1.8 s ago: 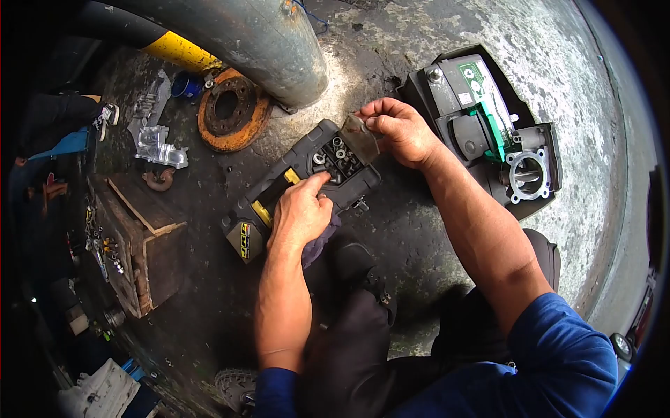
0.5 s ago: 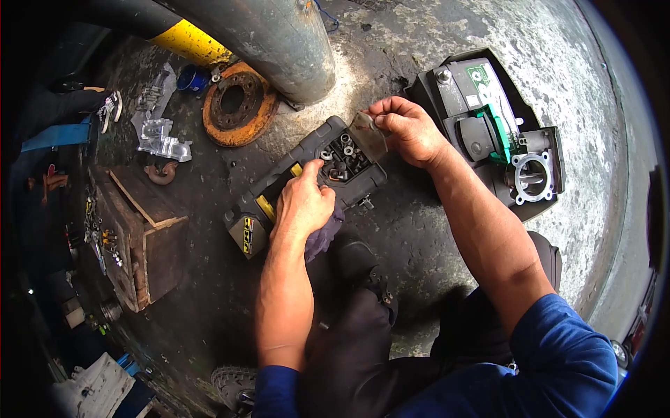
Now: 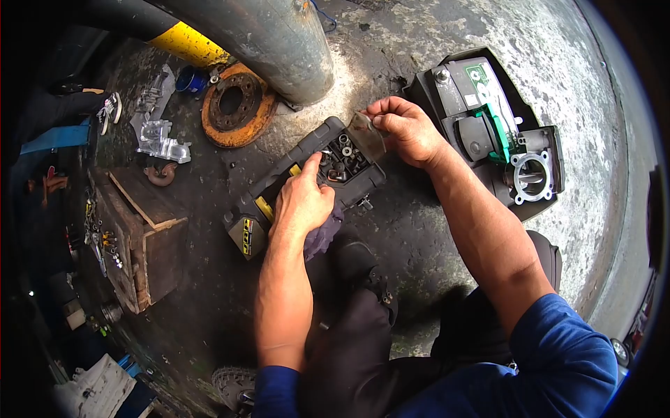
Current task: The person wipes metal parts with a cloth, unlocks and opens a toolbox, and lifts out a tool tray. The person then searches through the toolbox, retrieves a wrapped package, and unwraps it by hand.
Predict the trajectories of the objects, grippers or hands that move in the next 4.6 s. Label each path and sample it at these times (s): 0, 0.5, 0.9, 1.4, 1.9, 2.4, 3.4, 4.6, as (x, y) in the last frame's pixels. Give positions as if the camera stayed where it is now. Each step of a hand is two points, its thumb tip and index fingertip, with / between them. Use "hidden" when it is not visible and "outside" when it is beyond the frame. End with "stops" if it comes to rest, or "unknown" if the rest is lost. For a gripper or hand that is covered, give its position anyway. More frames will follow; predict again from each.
left hand: (323, 187)/(313, 156) (323, 185)/(315, 158) (322, 184)/(313, 154) (322, 184)/(313, 156) (325, 172)/(322, 154) (325, 162)/(324, 158) (324, 186)/(321, 169) (347, 190)/(351, 164)

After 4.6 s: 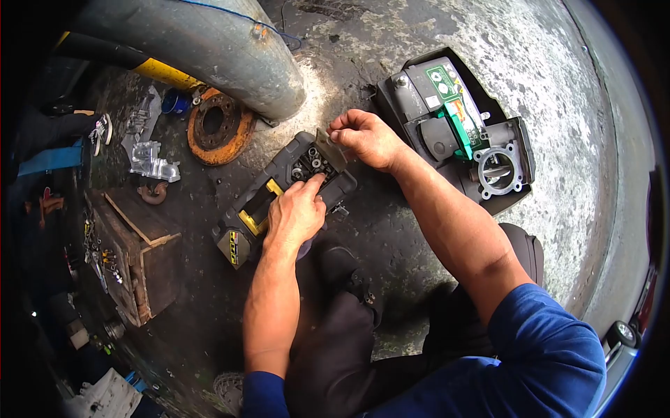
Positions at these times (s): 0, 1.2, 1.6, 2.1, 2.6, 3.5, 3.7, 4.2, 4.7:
left hand: (316, 199)/(319, 175) (265, 214)/(257, 203) (254, 224)/(246, 214) (243, 239)/(205, 244) (212, 258)/(206, 246) (224, 257)/(216, 244) (226, 251)/(197, 251) (246, 239)/(206, 242) (240, 243)/(207, 242)
right hand: (334, 137)/(332, 131) (304, 175)/(316, 144) (294, 190)/(313, 132) (295, 187)/(317, 129) (296, 186)/(316, 130) (296, 187)/(316, 130) (297, 186)/(317, 130) (292, 192)/(319, 131) (298, 189)/(323, 133)

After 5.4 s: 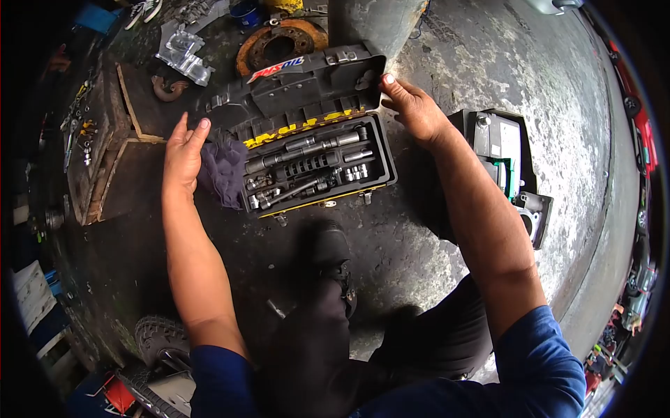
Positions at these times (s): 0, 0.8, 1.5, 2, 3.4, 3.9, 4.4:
purple cloth: (223, 170) (353, 266) (328, 231) (327, 237) (301, 249) (304, 241) (306, 233)
ratchet wrench: (293, 191) (293, 191) (299, 193) (296, 190) (241, 180) (240, 178) (247, 175)
left hand: (205, 118)/(188, 115) (281, 205)/(278, 196) (285, 202)/(284, 194) (283, 201)/(280, 192) (244, 201)/(242, 197) (242, 199)/(240, 195) (240, 198)/(237, 193)
right hand: (386, 74)/(379, 82) (358, 239)/(353, 208) (340, 221)/(340, 182) (341, 234)/(336, 202) (302, 237)/(314, 189) (301, 246)/(308, 198) (310, 224)/(326, 180)

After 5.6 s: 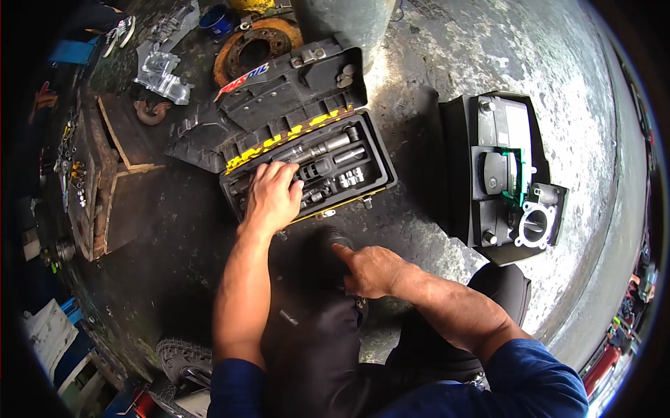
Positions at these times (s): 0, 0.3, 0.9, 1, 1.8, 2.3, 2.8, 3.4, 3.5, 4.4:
purple cloth: hidden hidden (367, 287) (366, 285) (361, 268) (369, 263) (385, 276) stops
black tool tray with sockets: (309, 170) (311, 171) (200, 228) (189, 240) (226, 239) (228, 230) stops
left hand: (296, 183)/(293, 165) (308, 181)/(306, 162) (187, 244)/(179, 228) (183, 254)/(180, 242) (221, 237)/(223, 238) (220, 216)/(200, 212) (336, 170)/(334, 156) (355, 173)/(360, 164) (361, 175)/(364, 166) (347, 166)/(335, 144)
right hand: (352, 282)/(344, 243) (365, 280)/(358, 242) (373, 284)/(365, 246) (370, 282)/(362, 245) (372, 260)/(362, 227) (379, 257)/(372, 225) (394, 272)/(390, 239) (395, 277)/(392, 243) stops

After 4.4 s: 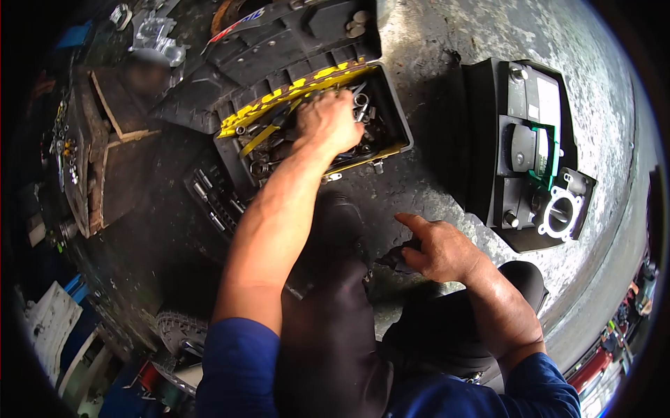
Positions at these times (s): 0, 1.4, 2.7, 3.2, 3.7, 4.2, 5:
left hand: (356, 125)/(343, 101) (358, 133)/(355, 113) (345, 139)/(349, 132) (366, 118)/(366, 96) (373, 123)/(365, 106) (359, 142)/(364, 134) (344, 129)/(354, 109)

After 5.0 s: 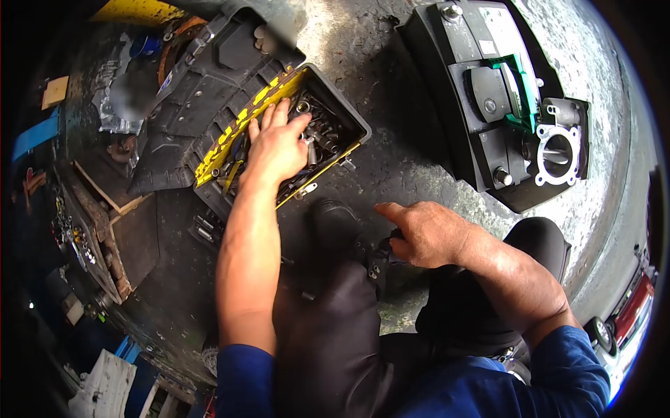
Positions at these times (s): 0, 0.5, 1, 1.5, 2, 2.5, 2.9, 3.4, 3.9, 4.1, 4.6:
purple cloth: (388, 249) (373, 260) (368, 265) (373, 263) (372, 263) (316, 272) (319, 263) (324, 257) (322, 248) stops
grimy plastic-wrapped packet: hidden hidden hidden (244, 173) (188, 190) (285, 211) (290, 211) (300, 219) (296, 220) (299, 223) (297, 233)
left hand: (301, 140)/(304, 117) (212, 198)/(201, 184) (243, 177)/(237, 177) (229, 188)/(227, 184) (178, 202)/(178, 192) (281, 231)/(278, 202) (272, 222)/(278, 209) (281, 237)/(281, 235) (285, 232)/(277, 204) (282, 234)/(276, 209) (285, 232)/(285, 216)
right hand: (398, 244)/(385, 208) (383, 252)/(364, 215) (376, 258)/(356, 223) (381, 257)/(359, 220) (384, 252)/(363, 218) (300, 231)/(298, 221) (310, 223)/(301, 214) (313, 210)/(304, 203) (309, 209)/(301, 191) (310, 215)/(300, 204) (312, 225)/(301, 211)

